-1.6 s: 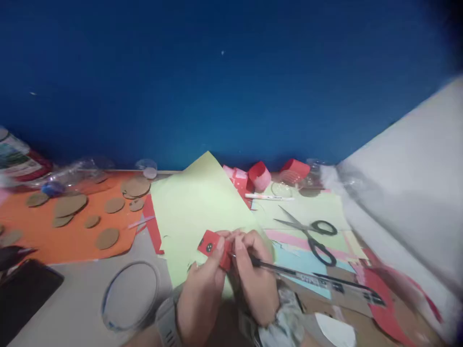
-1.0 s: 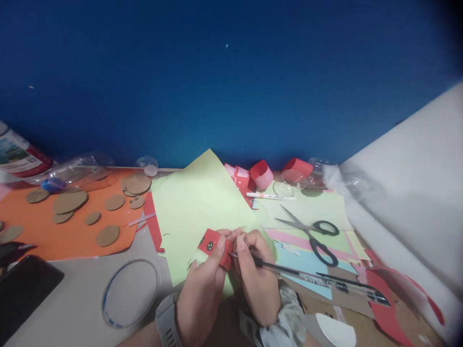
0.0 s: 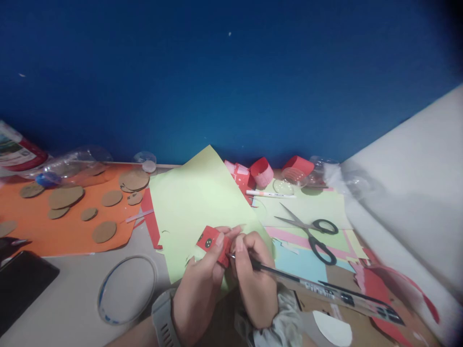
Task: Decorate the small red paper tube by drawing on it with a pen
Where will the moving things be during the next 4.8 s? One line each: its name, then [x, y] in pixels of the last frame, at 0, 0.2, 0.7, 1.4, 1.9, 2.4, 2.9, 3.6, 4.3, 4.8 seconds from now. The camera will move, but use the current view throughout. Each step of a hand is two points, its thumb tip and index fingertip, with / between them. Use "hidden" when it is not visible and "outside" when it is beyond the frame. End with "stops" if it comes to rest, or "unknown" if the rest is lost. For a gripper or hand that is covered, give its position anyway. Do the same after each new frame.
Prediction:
black pen with clear barrel: [313, 286] [313, 289] [312, 286] [310, 285] [314, 292] [315, 296] [315, 297] [315, 298] [306, 279] [310, 276]
left hand: [218, 233]/[233, 226] [218, 238]/[237, 232] [221, 233]/[237, 229] [220, 232]/[237, 229] [220, 232]/[239, 230] [221, 231]/[239, 228] [220, 230]/[239, 229] [221, 231]/[239, 230] [212, 234]/[220, 226] unknown
right hand: [238, 238]/[242, 262] [238, 237]/[242, 261] [238, 237]/[241, 261] [236, 239]/[240, 261] [236, 243]/[240, 263] [232, 245]/[239, 265] [231, 248]/[238, 268] [232, 249]/[239, 268] [234, 244]/[238, 265] [248, 229]/[242, 249]

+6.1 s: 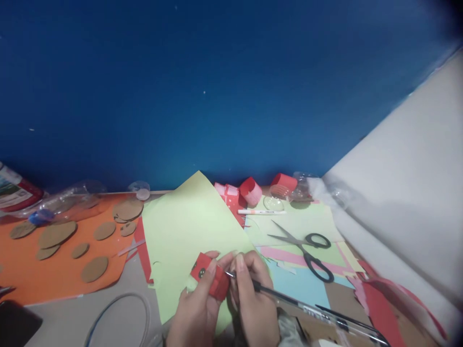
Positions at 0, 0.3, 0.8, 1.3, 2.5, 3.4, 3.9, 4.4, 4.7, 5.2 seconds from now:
black pen with clear barrel: [305, 307] [305, 304] [304, 306] [304, 306] [303, 304] [304, 303] [305, 303] [310, 320] [312, 324] [312, 323]
left hand: [214, 257]/[221, 252] [223, 281]/[223, 257] [222, 283]/[231, 256] [226, 279]/[242, 266] [225, 284]/[228, 256] [213, 261]/[225, 248] [224, 280]/[225, 253] [213, 258]/[231, 254] [213, 258]/[228, 253] [212, 274]/[227, 262]
right hand: [239, 255]/[234, 276] [235, 254]/[229, 271] [236, 254]/[230, 271] [235, 256]/[230, 270] [234, 257]/[231, 275] [231, 258]/[235, 282] [233, 258]/[234, 280] [235, 264]/[237, 289] [235, 261]/[232, 284] [232, 262]/[228, 282]

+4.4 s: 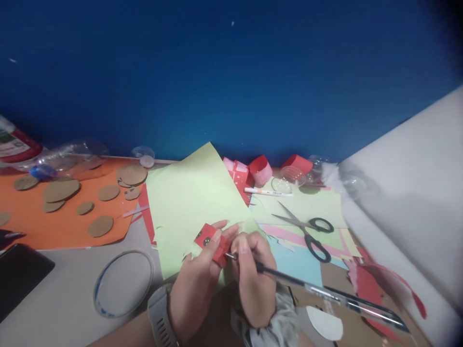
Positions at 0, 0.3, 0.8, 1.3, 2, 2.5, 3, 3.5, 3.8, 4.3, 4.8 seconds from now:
left hand: [220, 228]/[238, 226] [219, 228]/[234, 226] [217, 242]/[232, 233] [220, 233]/[229, 220] [218, 229]/[235, 227] [219, 229]/[234, 225] [217, 230]/[233, 229] [220, 228]/[233, 230] [220, 230]/[232, 227] [219, 229]/[231, 224] [219, 229]/[231, 229]
right hand: [240, 235]/[240, 257] [241, 233]/[236, 253] [238, 233]/[232, 250] [238, 232]/[232, 251] [240, 232]/[235, 251] [238, 233]/[235, 254] [236, 235]/[233, 256] [238, 237]/[233, 254] [238, 237]/[235, 258] stops

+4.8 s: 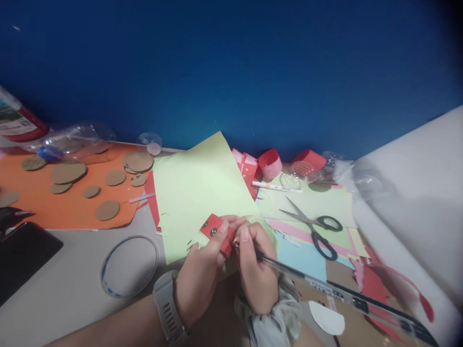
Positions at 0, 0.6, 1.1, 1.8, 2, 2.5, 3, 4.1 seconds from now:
black pen with clear barrel: [329, 292] [328, 288] [327, 291] [326, 291] [327, 286] [327, 295] [325, 295] [330, 280]
right hand: [243, 229]/[241, 250] [244, 229]/[241, 250] [241, 232]/[240, 253] [240, 234]/[238, 256] [243, 233]/[240, 253] [238, 236]/[238, 257] [234, 238]/[238, 261] [253, 227]/[248, 249]

